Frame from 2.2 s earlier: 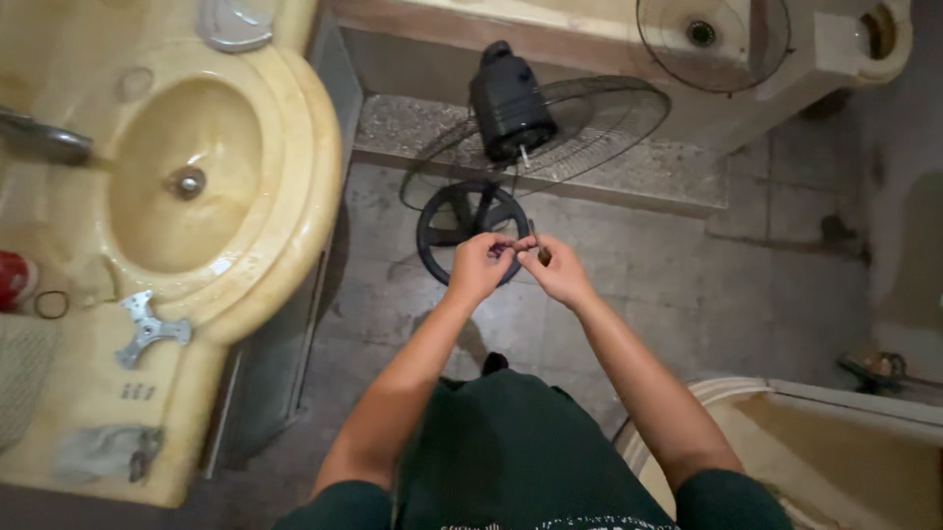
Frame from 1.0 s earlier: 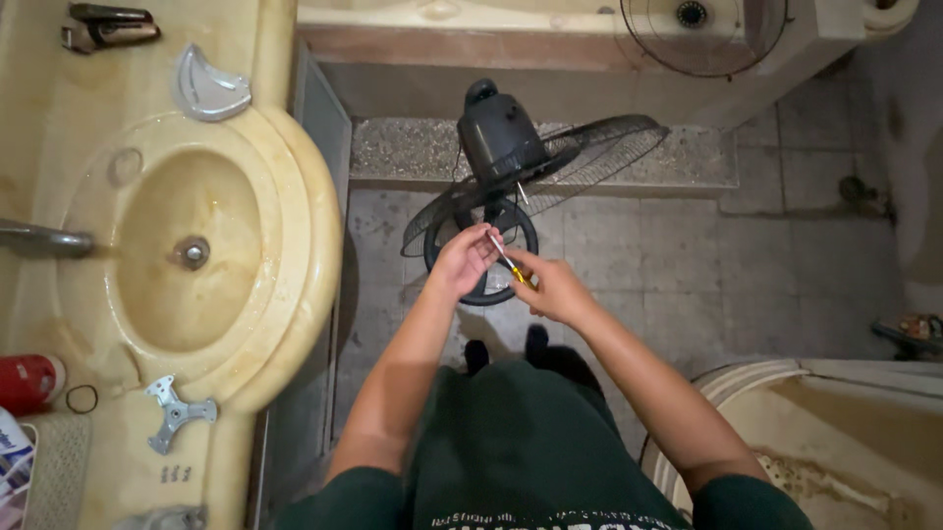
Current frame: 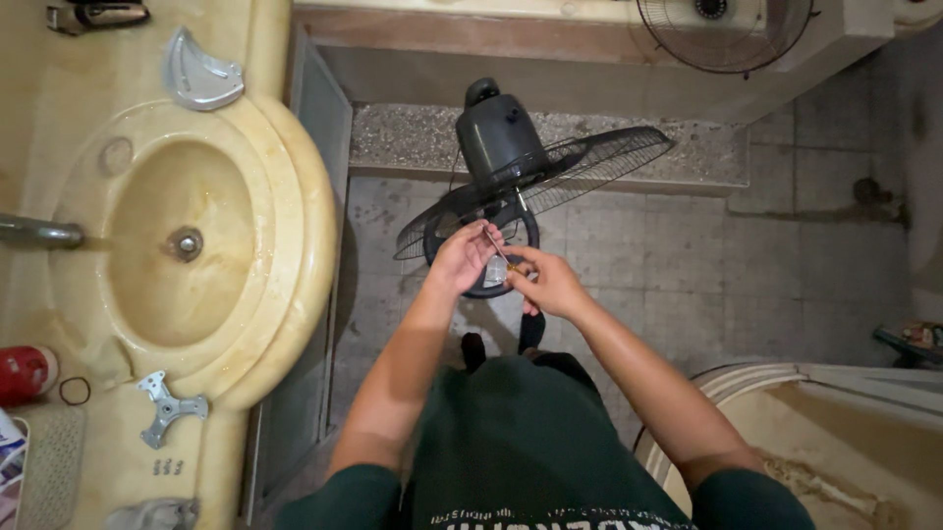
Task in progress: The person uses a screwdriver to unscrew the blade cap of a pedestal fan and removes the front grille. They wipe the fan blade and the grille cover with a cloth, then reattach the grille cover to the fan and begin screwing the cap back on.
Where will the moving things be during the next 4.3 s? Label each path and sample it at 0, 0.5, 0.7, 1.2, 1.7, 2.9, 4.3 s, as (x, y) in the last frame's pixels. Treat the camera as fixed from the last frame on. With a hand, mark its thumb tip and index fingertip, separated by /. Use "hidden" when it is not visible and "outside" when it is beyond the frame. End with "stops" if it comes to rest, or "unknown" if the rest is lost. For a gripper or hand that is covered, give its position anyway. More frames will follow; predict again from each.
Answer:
yellow-handled screwdriver: (505, 261) (506, 255) (504, 251) (497, 247) (498, 246) (494, 239) (504, 233)
left hand: (480, 221)/(488, 219) (493, 210)/(497, 211) (491, 205)/(492, 204) (480, 199)/(482, 195) (478, 198)/(481, 196) (483, 195)/(478, 193) (397, 230)/(409, 196)
right hand: (510, 277)/(504, 251) (503, 270)/(503, 243) (499, 266)/(501, 238) (494, 259)/(495, 232) (493, 258)/(494, 235) (482, 242)/(492, 240) (500, 226)/(502, 231)

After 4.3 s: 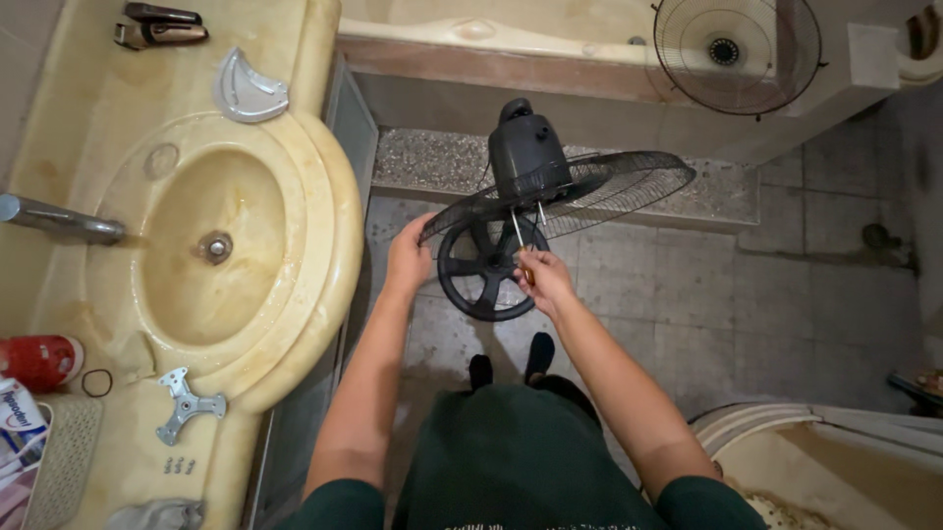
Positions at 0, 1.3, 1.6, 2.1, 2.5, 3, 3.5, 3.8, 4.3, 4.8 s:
left hand: (421, 244)/(435, 212) (423, 243)/(438, 216) (425, 245)/(439, 217) (427, 244)/(440, 219) (422, 247)/(436, 217) (423, 244)/(437, 217) (437, 242)/(441, 223) (453, 233)/(459, 211) (421, 251)/(443, 218) (435, 256)/(450, 225)
right hand: (520, 246)/(521, 251) (524, 237)/(510, 255) (518, 242)/(510, 253) (518, 245)/(511, 253) (511, 247)/(513, 252) (510, 248)/(514, 251) (518, 241)/(512, 249) (523, 238)/(529, 219) (521, 230)/(512, 223) (518, 232)/(515, 217)

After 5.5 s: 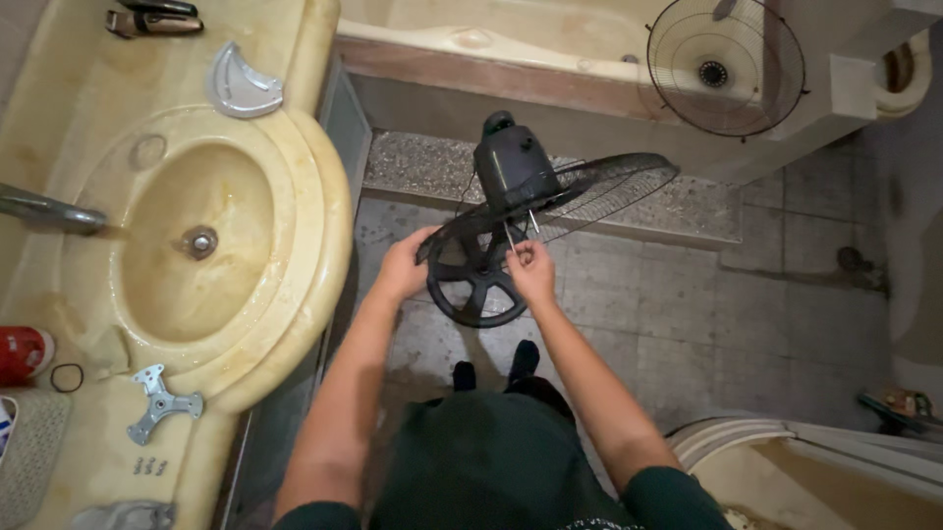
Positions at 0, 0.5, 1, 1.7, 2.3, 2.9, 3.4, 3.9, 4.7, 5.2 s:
yellow-handled screwdriver: (514, 249) (511, 243) (512, 239) (508, 236) (518, 254) (402, 328) (284, 381) (248, 346) (204, 395) (193, 476)
three-armed metal blade hub: (162, 403) (162, 403) (162, 403) (162, 403) (162, 403) (162, 403) (162, 403) (162, 403) (135, 470) outside
left hand: (442, 258)/(439, 230) (444, 259)/(448, 233) (443, 260)/(443, 232) (441, 262)/(447, 231) (437, 252)/(434, 234) (371, 361)/(354, 337) (258, 440)/(241, 425) (216, 449)/(208, 433) (148, 474)/(158, 458) outside
right hand: (504, 242)/(512, 239) (511, 245)/(506, 228) (511, 239)/(507, 218) (506, 232)/(503, 219) (519, 267)/(509, 247) (428, 329)/(394, 324) (292, 387)/(294, 378) (242, 365)/(249, 342) (206, 415)/(216, 417) (207, 484)/(160, 473)

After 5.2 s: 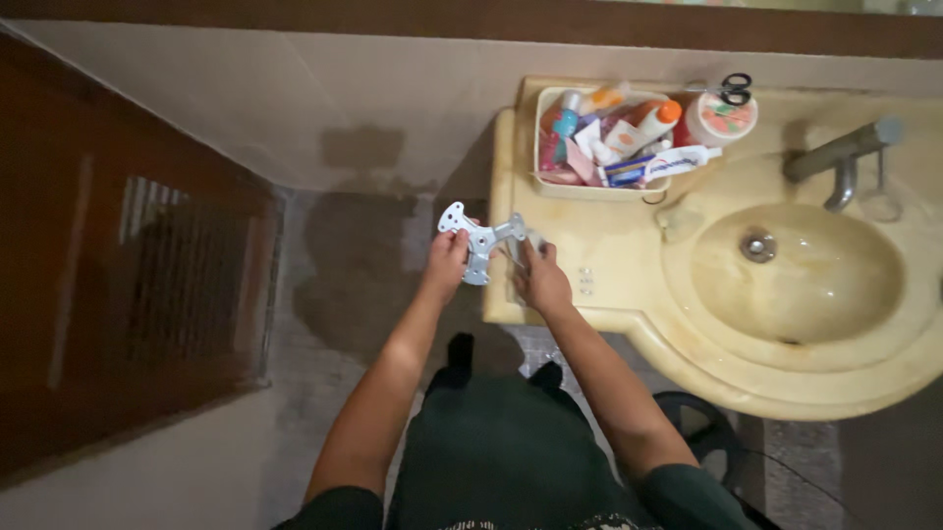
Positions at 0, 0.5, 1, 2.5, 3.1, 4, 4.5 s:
yellow-handled screwdriver: (525, 268) (572, 303) hidden (611, 437) (627, 433) (653, 426) (743, 443)
three-armed metal blade hub: (482, 241) (553, 248) (643, 332) (661, 367) (674, 372) (686, 377) (683, 395)
grey-white cloth: (525, 256) (575, 257) (681, 375) (655, 444) (733, 442) (718, 435) (682, 447)
left hand: (465, 230)/(478, 224) (532, 219)/(569, 231) (633, 291)/(657, 323) (649, 316)/(686, 337) (647, 364)/(644, 371) (678, 323)/(691, 363) (682, 347)/(667, 318)
right hand: (518, 281)/(527, 240) (581, 281)/(588, 256) (643, 358)/(661, 343) (633, 445)/(626, 411) (716, 392)/(740, 384) (675, 414)/(691, 392) (717, 419)/(737, 401)

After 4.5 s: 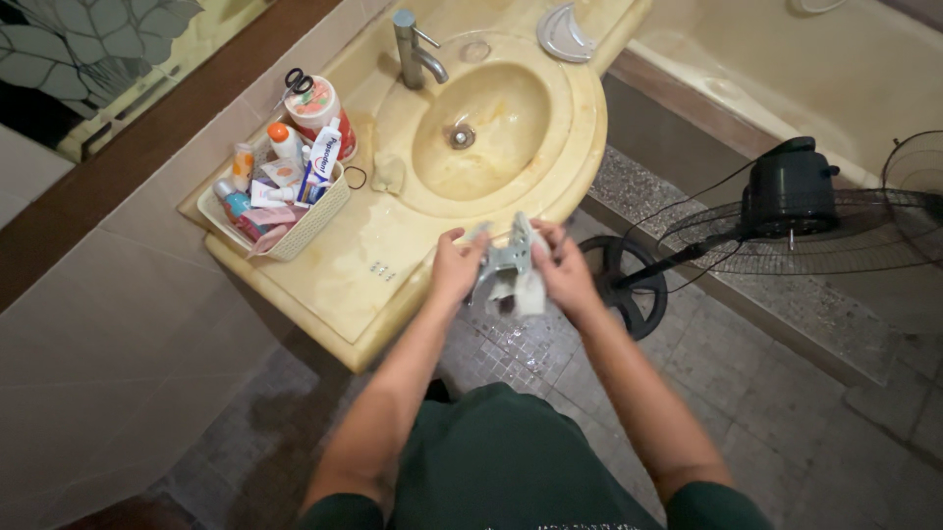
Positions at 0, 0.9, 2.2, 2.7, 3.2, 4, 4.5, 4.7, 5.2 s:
yellow-handled screwdriver: (560, 243) (477, 298) hidden (360, 285) (437, 255) (749, 409) (823, 393) (801, 355) (789, 309)
three-armed metal blade hub: (502, 261) (484, 265) (393, 270) (312, 318) (377, 283) (666, 354) (719, 340) (720, 330) (726, 303)
grey-white cloth: (523, 287) (477, 267) (432, 266) (361, 314) (351, 306) stops
left hand: (481, 236)/(460, 232) (444, 228)/(519, 239) (362, 239)/(382, 215) (280, 308)/(273, 304) (353, 268)/(348, 265) (652, 352)/(683, 345) (716, 354)/(716, 342) (718, 342)/(718, 330) (707, 309)/(727, 289)
right hand: (534, 249)/(531, 227) (476, 291)/(466, 261) (456, 283)/(437, 261) (363, 299)/(361, 278) (423, 267)/(413, 262) (707, 390)/(708, 375) (792, 381)/(811, 362) (769, 358)/(780, 337) (774, 315)/(773, 306)

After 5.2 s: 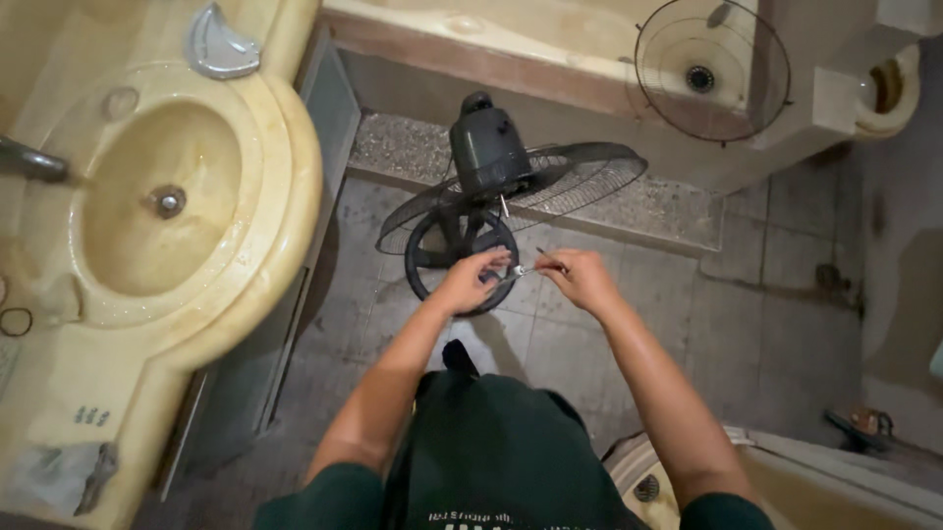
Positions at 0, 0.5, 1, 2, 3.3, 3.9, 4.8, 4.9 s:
yellow-handled screwdriver: (554, 261) (554, 236) (545, 227) (536, 234) (541, 238) (541, 237) (529, 239) (529, 238)
three-armed metal blade hub: (504, 272) (509, 246) (503, 235) stops
left hand: (494, 283)/(506, 255) (497, 227)/(504, 206) (496, 228)/(506, 214) (486, 228)/(503, 220) (504, 260)/(499, 219) (509, 244)/(503, 213) (503, 251)/(499, 216) (501, 248)/(499, 218)
right hand: (543, 271)/(540, 263) (542, 246)/(538, 238) (531, 236)/(527, 228) (522, 242)/(519, 232) (525, 245)/(524, 237) (529, 242)/(526, 235) (516, 241)/(514, 236) (515, 239)/(514, 233)

